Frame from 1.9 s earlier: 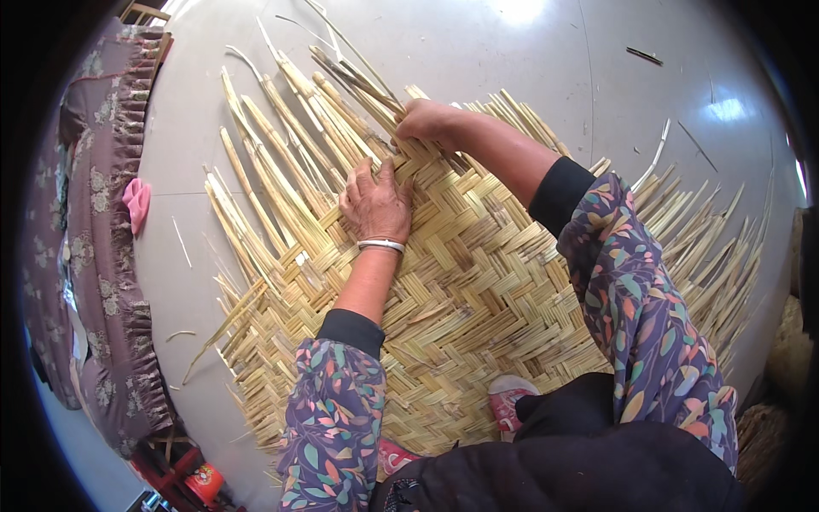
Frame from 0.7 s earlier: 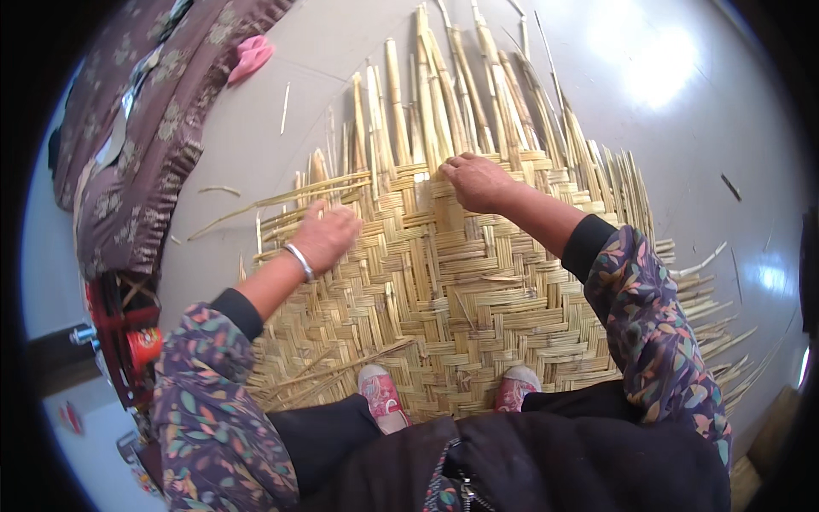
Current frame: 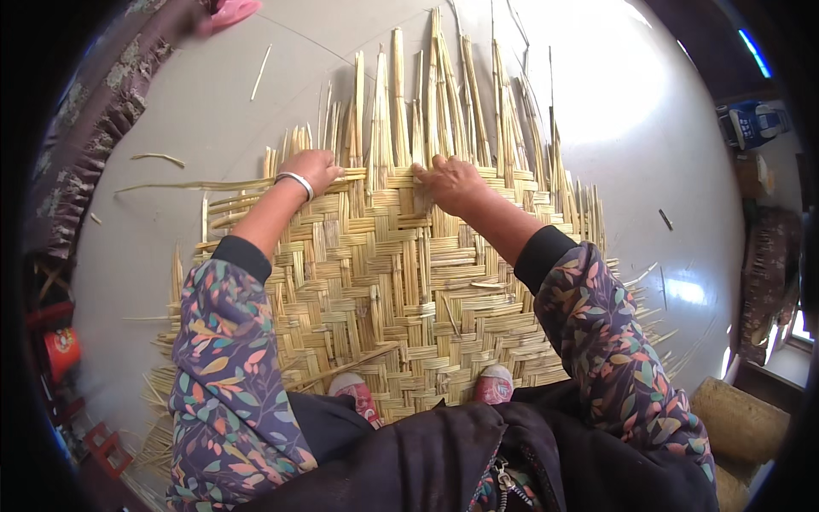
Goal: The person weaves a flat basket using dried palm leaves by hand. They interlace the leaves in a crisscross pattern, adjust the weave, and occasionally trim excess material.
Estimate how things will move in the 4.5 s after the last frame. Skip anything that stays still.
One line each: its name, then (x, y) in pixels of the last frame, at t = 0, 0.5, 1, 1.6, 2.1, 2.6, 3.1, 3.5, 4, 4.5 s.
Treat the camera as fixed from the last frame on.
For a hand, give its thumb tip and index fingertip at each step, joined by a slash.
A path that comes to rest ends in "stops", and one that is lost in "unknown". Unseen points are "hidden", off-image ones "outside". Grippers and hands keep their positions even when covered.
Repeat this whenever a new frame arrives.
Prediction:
long curved palm leaf strip: (262, 183) (247, 183) (226, 197) (230, 179) (278, 120) (296, 88) (321, 49) (281, 75) (238, 167) (233, 184)
left hand: (341, 169)/(325, 172) (318, 167)/(303, 175) (289, 181)/(279, 189) (297, 172)/(300, 179) (332, 156)/(326, 150) (342, 151)/(334, 149) (340, 144)/(336, 143) (335, 149)/(332, 146) (301, 167)/(301, 160) (291, 174)/(287, 172)
right hand: (431, 188)/(416, 164) (406, 168)/(403, 167) (358, 173)/(360, 170) (349, 173)/(354, 171) (351, 164)/(358, 163) (350, 159)/(362, 161) (359, 156)/(366, 160) (353, 164)/(357, 165) (353, 173)/(359, 172) (367, 182)/(357, 173)

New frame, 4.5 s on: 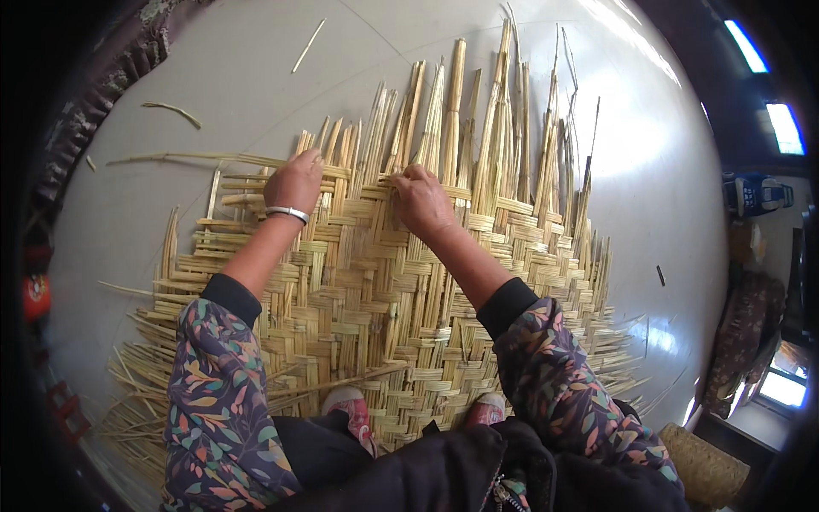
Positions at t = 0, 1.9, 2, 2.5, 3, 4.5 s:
long curved palm leaf strip: (253, 160) (268, 170) (268, 170) (226, 157) stops
left hand: (321, 163)/(315, 159) (401, 196)/(377, 176) (400, 196)/(376, 177) (417, 170)/(409, 161) (425, 150)/(420, 145) (308, 345)/(306, 326)
right hand: (402, 191)/(392, 179) (442, 216)/(457, 189) (441, 216)/(456, 189) (423, 225)/(452, 183) (422, 227)/(444, 179) (417, 287)/(414, 260)

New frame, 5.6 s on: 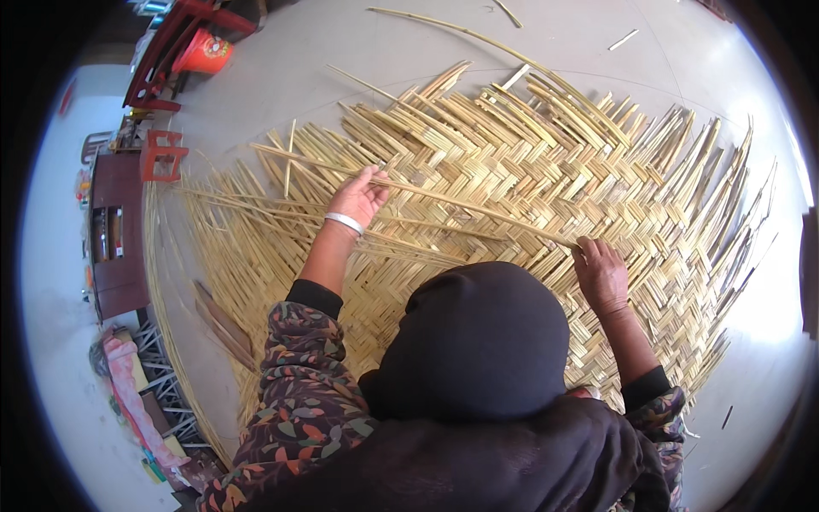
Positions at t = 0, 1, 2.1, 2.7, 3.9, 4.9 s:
bunch of dried palm leaf strips: (416, 189) (414, 221) (565, 201) (581, 216) (738, 418) (748, 316)
left hand: (366, 171)/(374, 170) (302, 203)/(289, 192) (411, 116)/(411, 110) (436, 115)/(428, 112) (486, 47)/(485, 57) (767, 295)/(764, 290)
right hand: (577, 254)/(580, 247) (595, 265)/(598, 266) (700, 363)/(700, 366) (685, 378)/(688, 382) (719, 416)/(725, 407) (707, 360)/(695, 363)

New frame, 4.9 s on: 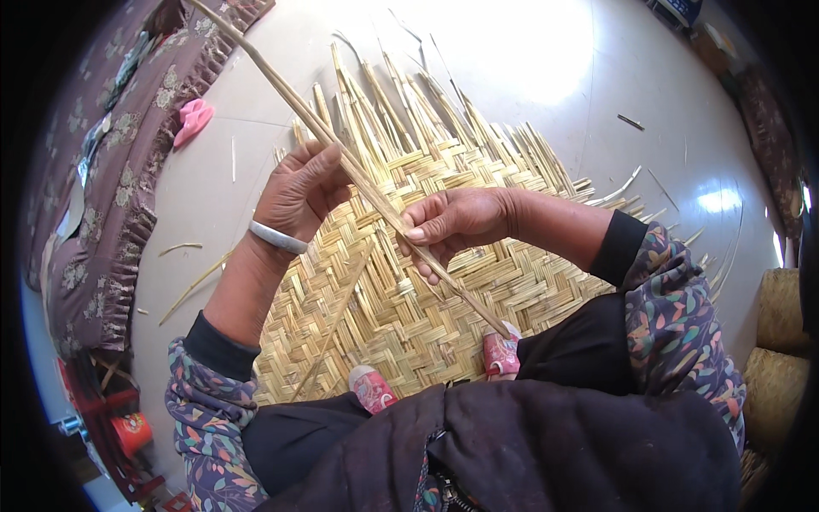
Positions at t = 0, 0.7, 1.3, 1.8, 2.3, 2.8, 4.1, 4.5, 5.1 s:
bunch of dried palm leaf strips: (358, 177) (355, 185) (342, 180) (347, 198) (330, 179) (389, 189) (362, 195) (368, 201) (370, 207)
left hand: (335, 148)/(340, 147) (327, 154)/(344, 140) (329, 161)/(330, 158) (333, 168)/(332, 170) (341, 170)/(341, 174) (355, 234)/(352, 237) (369, 192)/(378, 194) (353, 184)/(359, 181) (343, 188)/(348, 189)
right hand: (410, 234)/(406, 253) (404, 244)/(409, 263) (399, 219)/(403, 234) (398, 241)/(404, 239) (392, 263)/(400, 262) (420, 177)/(426, 166) (393, 206)/(401, 212) (408, 220)/(420, 219) (417, 229)/(435, 228)

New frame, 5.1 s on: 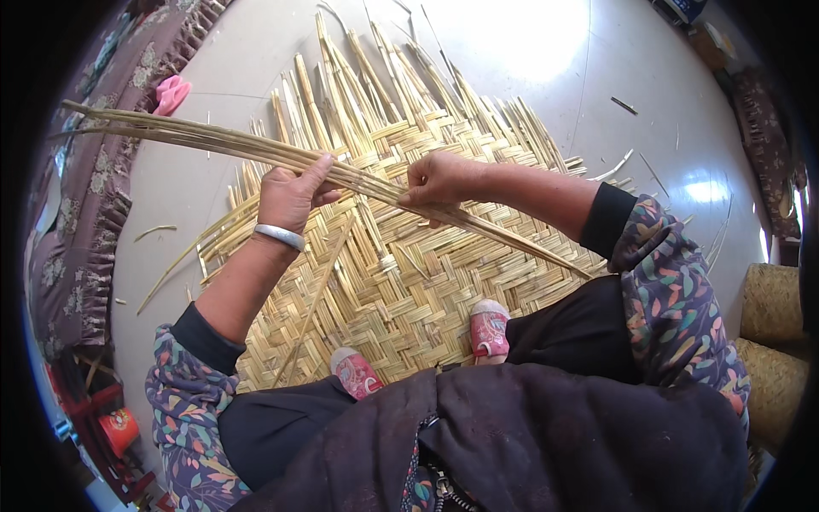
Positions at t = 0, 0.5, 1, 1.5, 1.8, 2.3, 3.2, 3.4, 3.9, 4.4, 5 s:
bunch of dried palm leaf strips: (352, 178) (347, 173) (346, 163) (355, 162) (404, 128) (403, 117) (366, 111) (367, 111) (356, 112) (342, 106) (342, 121)
left hand: (324, 157)/(329, 158) (306, 153)/(310, 155) (320, 142)/(324, 146) (307, 138)/(306, 143) (300, 126)/(300, 133) (306, 143)/(304, 147) (294, 100)/(317, 116) (295, 95)/(318, 109) (283, 77)/(304, 85) (269, 94)/(284, 89) (265, 142)/(263, 150)
right hand: (403, 202)/(421, 201) (430, 206)/(447, 204) (374, 166)/(375, 192) (387, 166)/(394, 178) (399, 130)/(399, 138) (397, 117)/(396, 125) (353, 101)/(352, 109) (359, 101)/(357, 110) (349, 110)/(349, 118) (352, 112)/(354, 119) (356, 118)/(371, 118)

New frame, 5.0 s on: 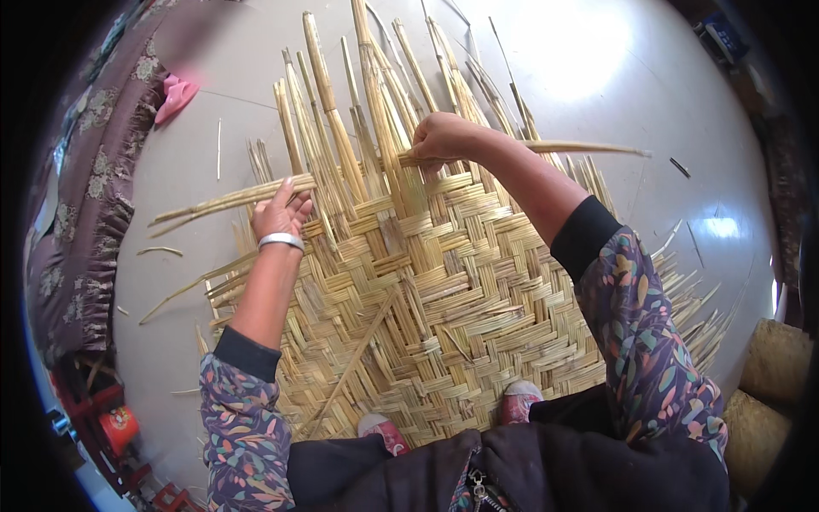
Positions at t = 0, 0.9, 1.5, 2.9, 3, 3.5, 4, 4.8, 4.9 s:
bunch of dried palm leaf strips: (390, 163) (360, 199) (365, 197) (382, 195) (382, 195) (378, 197) (368, 198) (367, 205) (366, 205)
left hand: (291, 178)/(289, 185) (273, 220)/(277, 222) (273, 206)/(285, 205) (326, 199)/(315, 195) (327, 199)/(317, 196) (319, 204)/(318, 196) (291, 221)/(289, 214) (323, 241)/(308, 224) (328, 238)/(313, 222)
right hand: (408, 161)/(426, 165) (428, 175)/(432, 170) (323, 214)/(333, 209) (330, 197)/(342, 192) (330, 198)/(342, 192) (326, 207)/(333, 204) (341, 202)/(338, 199) (355, 221)/(340, 217) (363, 225)/(342, 218)

